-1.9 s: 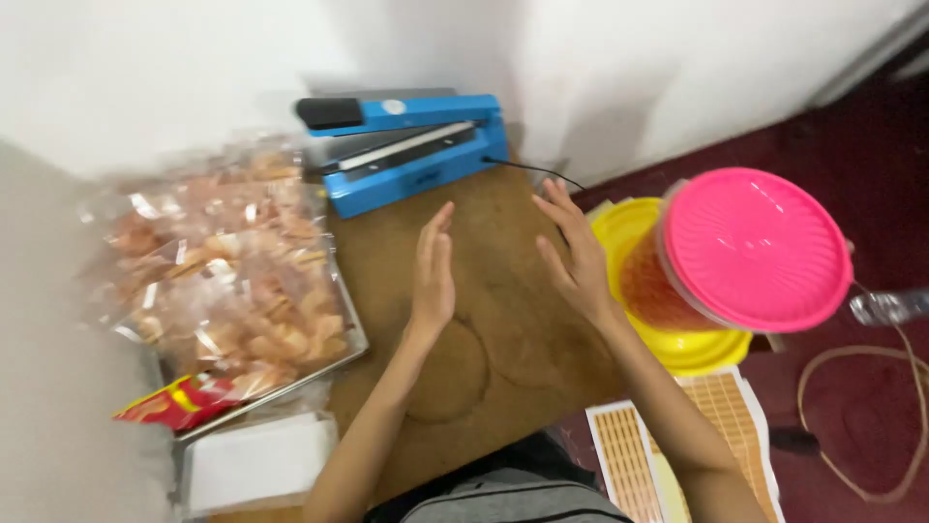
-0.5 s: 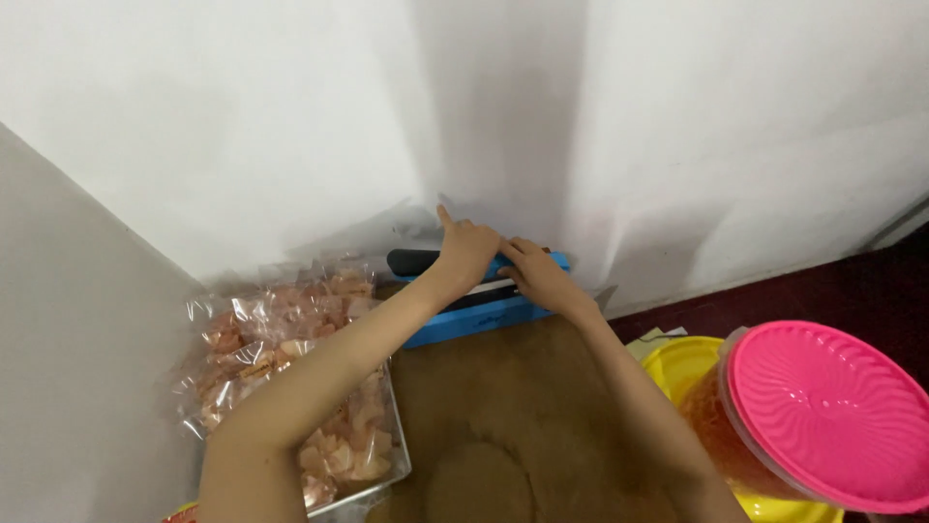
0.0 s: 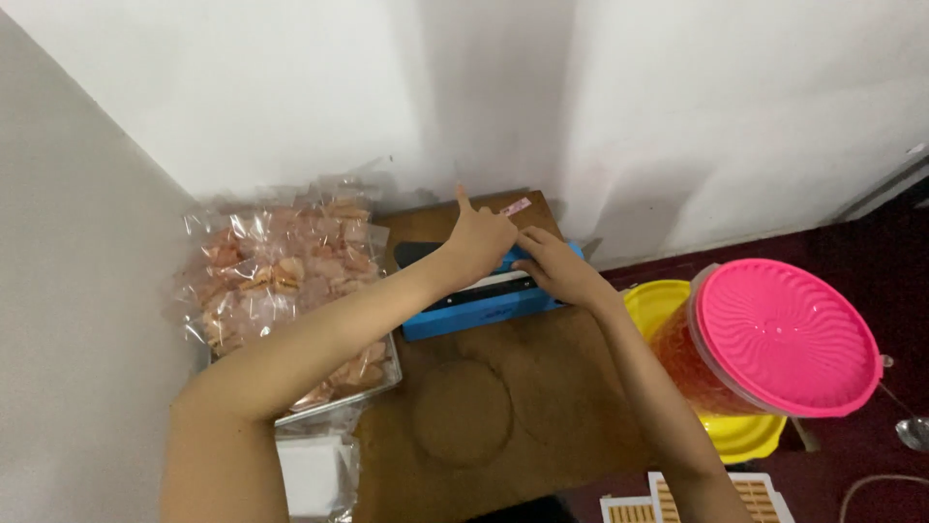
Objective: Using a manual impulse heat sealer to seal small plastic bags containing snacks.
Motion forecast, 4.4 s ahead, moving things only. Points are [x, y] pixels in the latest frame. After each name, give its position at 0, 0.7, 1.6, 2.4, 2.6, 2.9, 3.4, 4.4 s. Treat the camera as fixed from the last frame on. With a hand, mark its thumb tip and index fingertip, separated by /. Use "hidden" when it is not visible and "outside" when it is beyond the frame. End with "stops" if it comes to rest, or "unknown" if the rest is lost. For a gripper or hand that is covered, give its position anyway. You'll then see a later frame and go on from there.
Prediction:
blue impulse heat sealer: [486, 288] [499, 323] [498, 324] [505, 319] stops
small clear bag of chips: hidden hidden hidden [275, 374] [273, 366] [258, 370] [351, 420] [502, 403]
left hand: [490, 257]/[493, 247] [503, 296]/[506, 288] [373, 316]/[367, 270] [262, 382]/[255, 354] [271, 401]/[245, 369] [252, 389]/[238, 384] [328, 403]/[319, 404] [484, 367]/[465, 359]
right hand: [513, 261]/[501, 235] [530, 309]/[517, 280] [451, 333]/[428, 311] [285, 390]/[270, 349] [285, 383]/[272, 341] [275, 377]/[264, 337] [377, 381]/[376, 338] [499, 379]/[507, 372]

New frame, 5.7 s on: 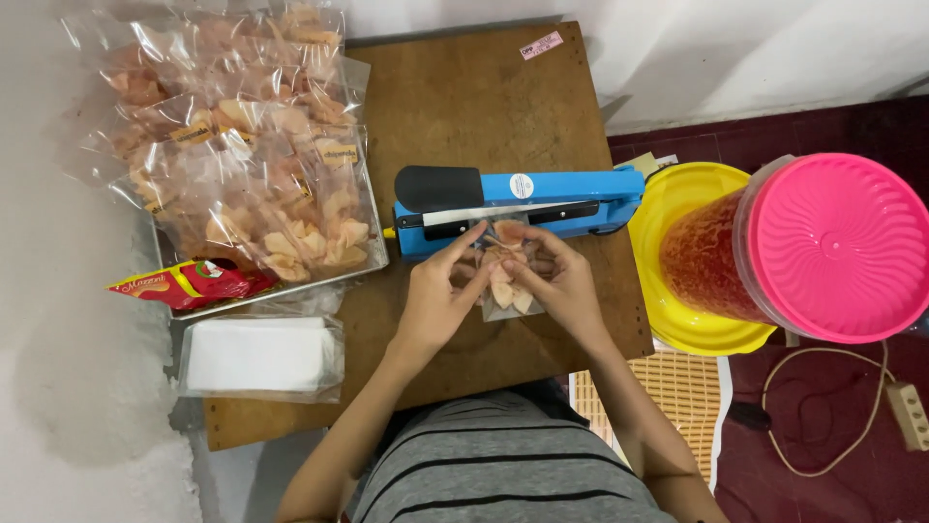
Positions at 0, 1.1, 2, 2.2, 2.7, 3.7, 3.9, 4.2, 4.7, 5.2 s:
left hand: [492, 268]/[485, 221] [468, 133]/[463, 120] [436, 166]/[443, 140] [452, 168]/[438, 144] [448, 170]/[442, 151] [444, 174]/[447, 156] [442, 173]/[445, 153] [444, 169]/[445, 149] [451, 159]/[447, 136] [464, 159]/[460, 134]
right hand: [500, 266]/[511, 228] [507, 259]/[511, 228] [505, 256]/[507, 236] [501, 256]/[505, 234] [534, 269]/[512, 250] [455, 161]/[435, 134] [459, 159]/[435, 131] [461, 156]/[441, 128] [557, 250]/[551, 252] [504, 265]/[500, 258]

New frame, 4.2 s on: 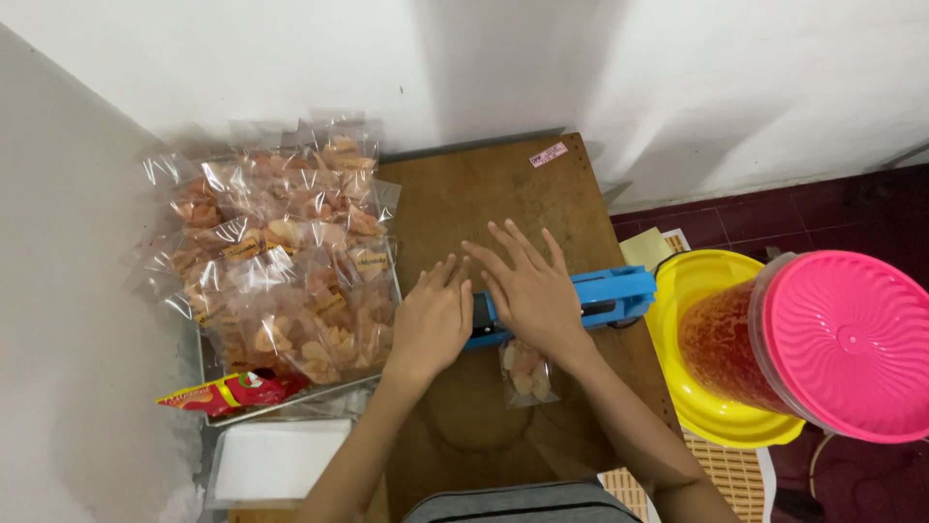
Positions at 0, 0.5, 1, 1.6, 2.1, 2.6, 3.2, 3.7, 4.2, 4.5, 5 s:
blue impulse heat sealer: [534, 305] [532, 312] [532, 324] stops
small clear bag of chips: [527, 369] [527, 369] [528, 377] [522, 391] [529, 397] [514, 425] [512, 440] [506, 443] [483, 451] [470, 449] [464, 457]
left hand: [469, 281]/[468, 260] [476, 275]/[470, 251] [489, 278]/[483, 252] [491, 276]/[490, 244] [469, 445]/[428, 363] [502, 447]/[463, 386] [502, 452]/[444, 379] [499, 450]/[442, 379] [479, 439]/[479, 423] [470, 429]/[473, 425] [471, 425]/[474, 420]
right hand: [485, 272]/[466, 247] [579, 356]/[573, 357] [527, 367]/[523, 358] [513, 387]/[511, 379] [530, 422]/[539, 409] [541, 418]/[539, 376] [549, 408]/[553, 406] [528, 417]/[539, 410] [502, 417]/[513, 409] [481, 417]/[488, 406] [480, 411]/[487, 405]

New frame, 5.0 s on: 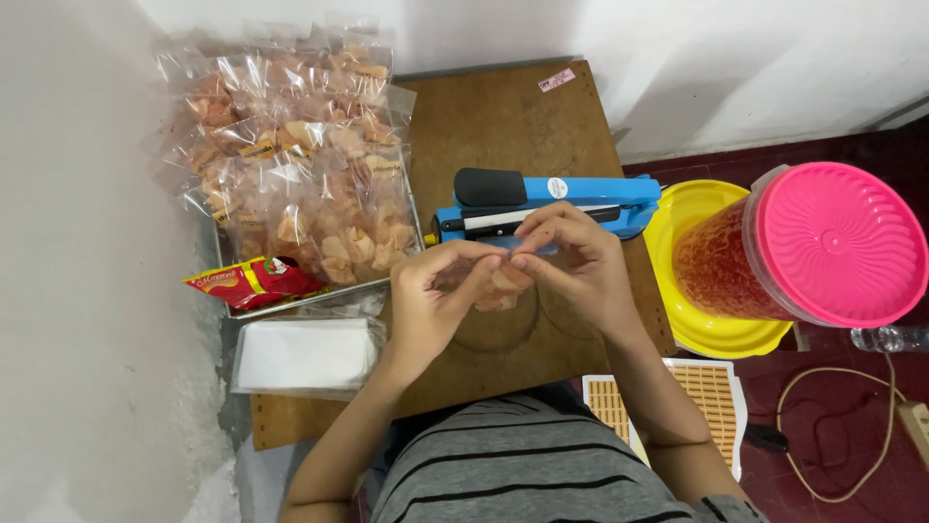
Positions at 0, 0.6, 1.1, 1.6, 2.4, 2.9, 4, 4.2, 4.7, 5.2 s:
small clear bag of chips: [502, 280] [494, 286] [528, 273] [665, 307] [768, 352] [757, 327] [678, 296] [671, 297] [648, 310] [624, 293]
left hand: [507, 258]/[510, 251] [491, 259]/[494, 249] [523, 269]/[525, 257] [689, 299]/[698, 294] [783, 341]/[801, 342] [772, 334]/[781, 323] [686, 279]/[684, 274] [676, 282]/[672, 274] [649, 275]/[647, 274] [626, 270]/[629, 253]
right hand: [510, 258]/[518, 252] [512, 259]/[521, 253] [541, 262]/[543, 259] [684, 295]/[694, 297] [797, 350]/[802, 352] [773, 332]/[785, 334] [700, 299]/[708, 296] [709, 292]/[714, 297] [702, 285]/[702, 298] [653, 273]/[654, 265]

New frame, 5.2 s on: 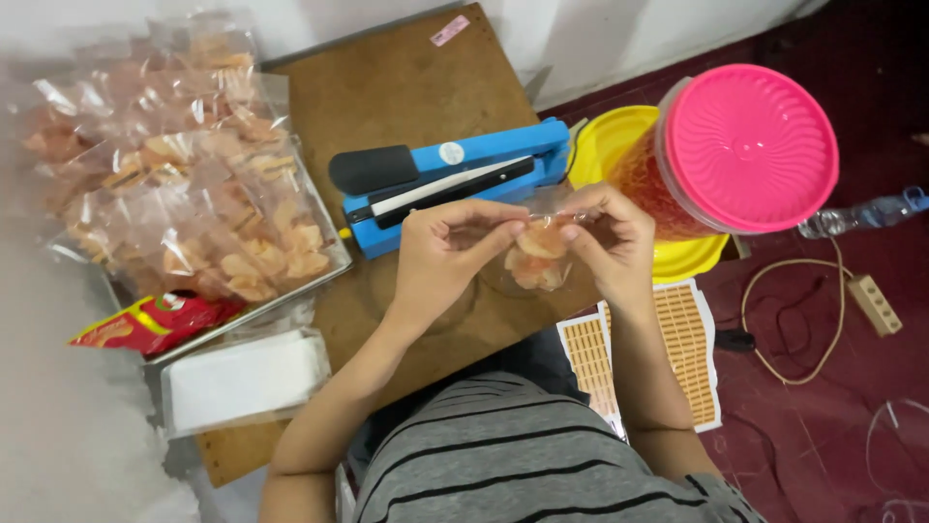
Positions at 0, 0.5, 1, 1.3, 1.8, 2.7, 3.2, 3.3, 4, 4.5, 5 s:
small clear bag of chips: [539, 247] [424, 261] [302, 223] [197, 222] [149, 253] [139, 282] stops
red and yellow snack packet: [157, 321] [157, 321] [157, 321] [157, 321] [150, 333] [165, 393] [153, 405] [151, 402] [128, 406] [129, 416] [161, 414]
left hand: [527, 224]/[528, 206] [373, 245]/[367, 226] [4, 323]/[8, 297] [71, 316]/[39, 307] [70, 359]/[65, 354] [80, 460]/[77, 453] [90, 487]/[51, 484] [91, 488]/[49, 481] [88, 491]/[110, 474] [95, 456]/[122, 448] [116, 387]/[71, 353]
right hand: [562, 219]/[563, 210] [412, 277]/[412, 229] [271, 258]/[268, 224] [156, 254]/[148, 221] [105, 281]/[103, 250] [151, 435]/[76, 408] [138, 437]/[60, 400] [140, 430]/[63, 384] [118, 428]/[50, 373] [118, 423]/[55, 362] [107, 377]/[61, 314]

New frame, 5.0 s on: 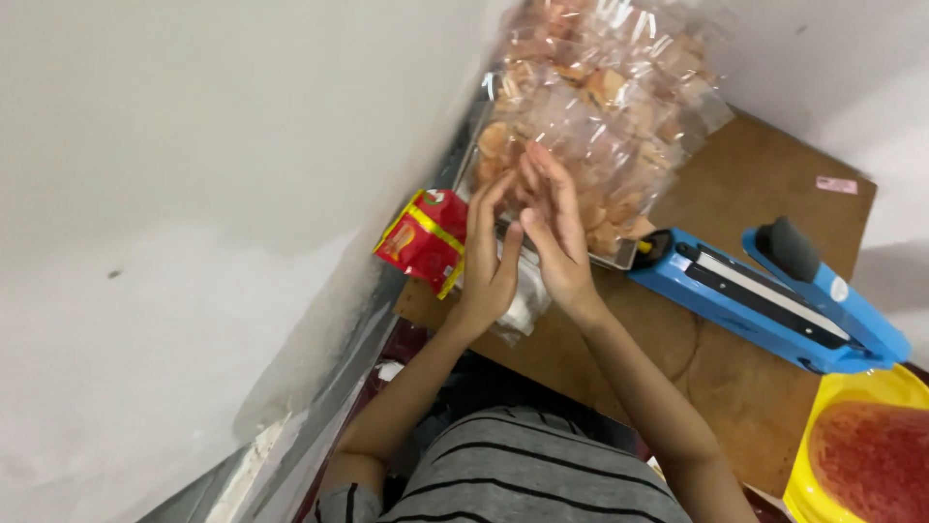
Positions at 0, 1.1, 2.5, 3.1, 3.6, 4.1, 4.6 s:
small clear bag of chips: hidden [591, 186] [789, 367] [811, 339] [787, 334] [758, 360] [730, 345]
left hand: [513, 220]/[511, 173] [574, 195]/[573, 152] [814, 349]/[800, 269] [835, 337]/[869, 311] [807, 357]/[844, 299] [752, 381]/[778, 330] [723, 345]/[742, 319]
right hand: [522, 211]/[538, 148] [617, 192]/[641, 158] [835, 355]/[897, 324] [819, 327]/[818, 319] [773, 350]/[788, 319] [748, 387]/[747, 359] [726, 365]/[728, 339]

